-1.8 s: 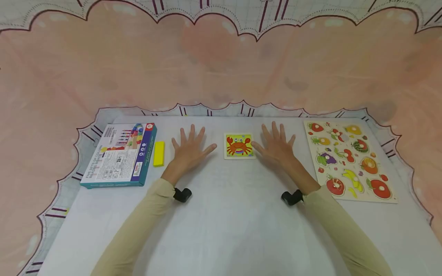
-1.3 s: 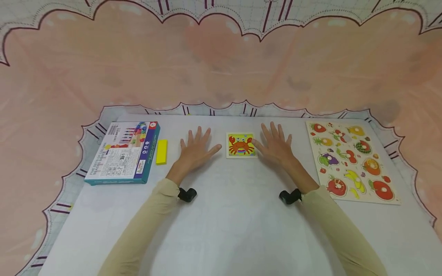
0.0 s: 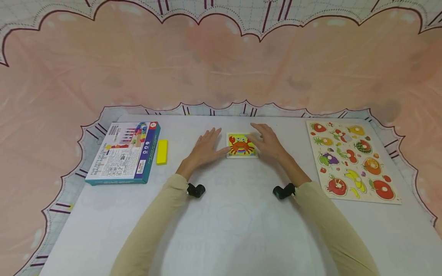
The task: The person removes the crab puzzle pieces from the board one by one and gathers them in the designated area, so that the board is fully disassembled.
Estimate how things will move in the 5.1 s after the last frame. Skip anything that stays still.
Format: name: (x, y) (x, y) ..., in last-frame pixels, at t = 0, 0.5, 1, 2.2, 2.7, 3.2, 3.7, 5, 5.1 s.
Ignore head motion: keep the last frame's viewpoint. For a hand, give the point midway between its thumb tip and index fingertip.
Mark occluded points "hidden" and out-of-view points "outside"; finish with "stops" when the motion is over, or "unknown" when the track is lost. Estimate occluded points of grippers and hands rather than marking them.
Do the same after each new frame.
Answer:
right hand: (244, 131) (232, 134) (227, 136) (225, 140) (225, 140) (225, 139) (225, 139) (227, 134) (227, 134)

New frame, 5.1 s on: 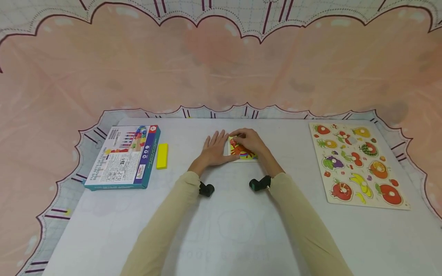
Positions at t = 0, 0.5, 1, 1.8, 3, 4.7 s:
yellow puzzle piece with red crab claw: (233, 142) (234, 141) (235, 137) (247, 133) (262, 139) hidden
right hand: (227, 137) (228, 136) (230, 132) (241, 129) (256, 134) (244, 132)

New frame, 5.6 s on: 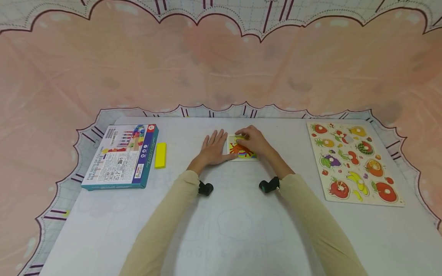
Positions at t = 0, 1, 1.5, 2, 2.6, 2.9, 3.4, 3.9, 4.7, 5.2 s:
yellow puzzle piece with crab eyes: (240, 139) (241, 140) (241, 140) (241, 139) (242, 139) (242, 138) (248, 135) (269, 131) (271, 137) (271, 137)
right hand: (231, 138) (231, 141) (231, 140) (230, 141) (231, 140) (231, 140) (238, 134) (259, 131) (263, 135) (263, 136)

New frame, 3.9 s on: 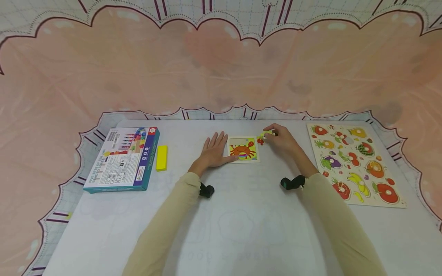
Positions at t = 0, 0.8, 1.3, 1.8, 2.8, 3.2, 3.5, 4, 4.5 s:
right hand: (259, 133) (264, 137) (263, 137) (262, 134) (242, 144) stops

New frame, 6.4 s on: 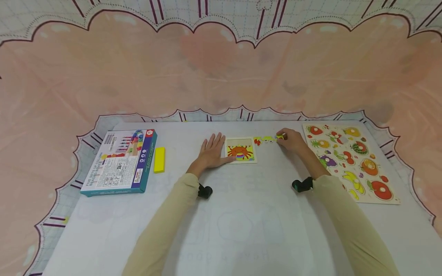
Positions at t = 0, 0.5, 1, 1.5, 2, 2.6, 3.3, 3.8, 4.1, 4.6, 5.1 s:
right hand: (273, 137) (273, 139) (248, 142) (234, 147) (228, 147) stops

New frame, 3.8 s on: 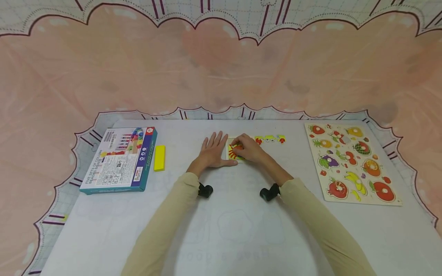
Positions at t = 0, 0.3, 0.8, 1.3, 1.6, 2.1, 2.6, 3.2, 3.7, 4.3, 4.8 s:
yellow puzzle piece with crab legs: (233, 150) (233, 150) (232, 149) (233, 149) (232, 149) (232, 149) (233, 148) (233, 148) (233, 148) (234, 142) (260, 143)
right hand: (228, 148) (228, 148) (227, 148) (227, 148) (227, 148) (227, 148) (227, 146) (227, 145) (228, 146) (230, 137) (256, 142)

